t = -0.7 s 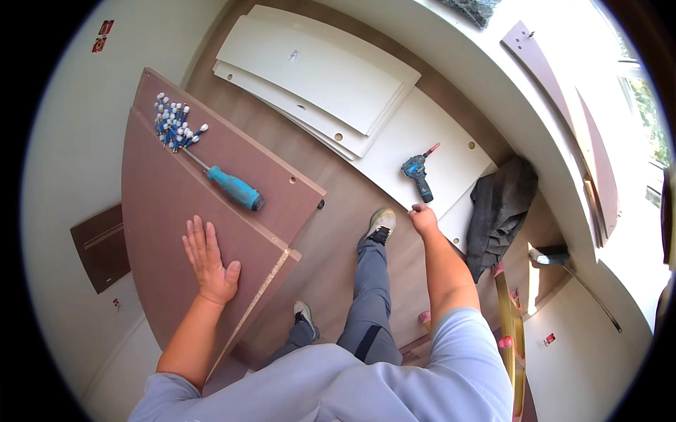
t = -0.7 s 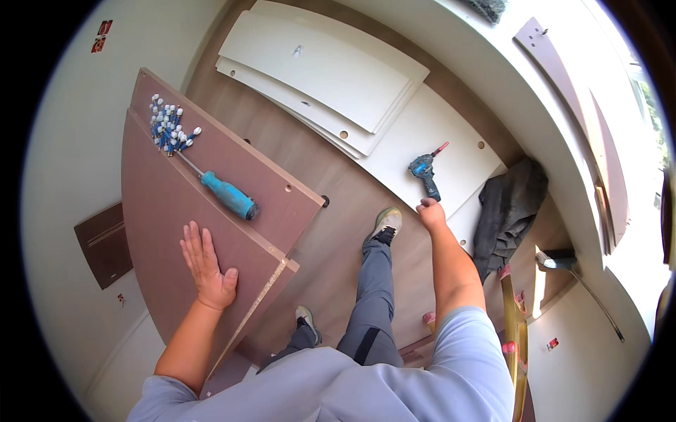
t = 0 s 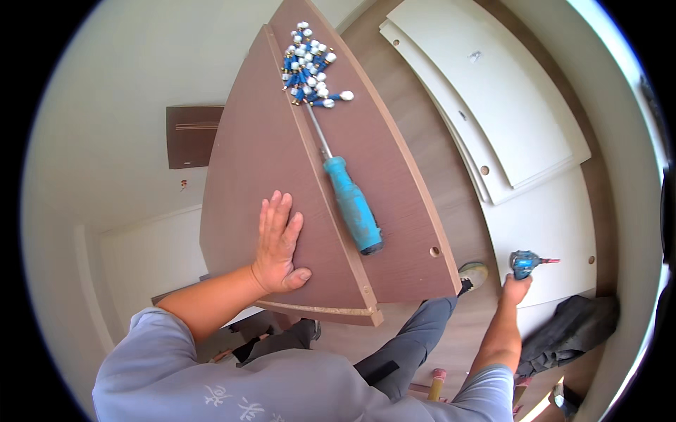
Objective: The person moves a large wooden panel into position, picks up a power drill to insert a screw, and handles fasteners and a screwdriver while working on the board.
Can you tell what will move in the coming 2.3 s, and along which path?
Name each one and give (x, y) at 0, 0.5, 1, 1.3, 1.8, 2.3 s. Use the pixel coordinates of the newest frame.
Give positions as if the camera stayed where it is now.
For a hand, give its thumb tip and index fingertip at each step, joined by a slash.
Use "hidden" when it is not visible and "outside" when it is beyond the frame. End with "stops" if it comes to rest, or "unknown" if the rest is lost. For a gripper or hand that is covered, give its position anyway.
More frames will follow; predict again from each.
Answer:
blue and black cordless drill: (522, 264) (431, 355) (313, 358) (263, 295) (261, 278) (261, 278)
left hand: (310, 273)/(301, 212) (330, 267)/(323, 216) (257, 288)/(254, 264) (255, 289)/(249, 270) (291, 332)/(291, 319) (287, 352)/(292, 342)
right hand: (511, 277)/(526, 276) (430, 367)/(450, 360) (331, 365)/(352, 363) (292, 316)/(298, 293) (289, 252)/(285, 222) (342, 84)/(324, 52)

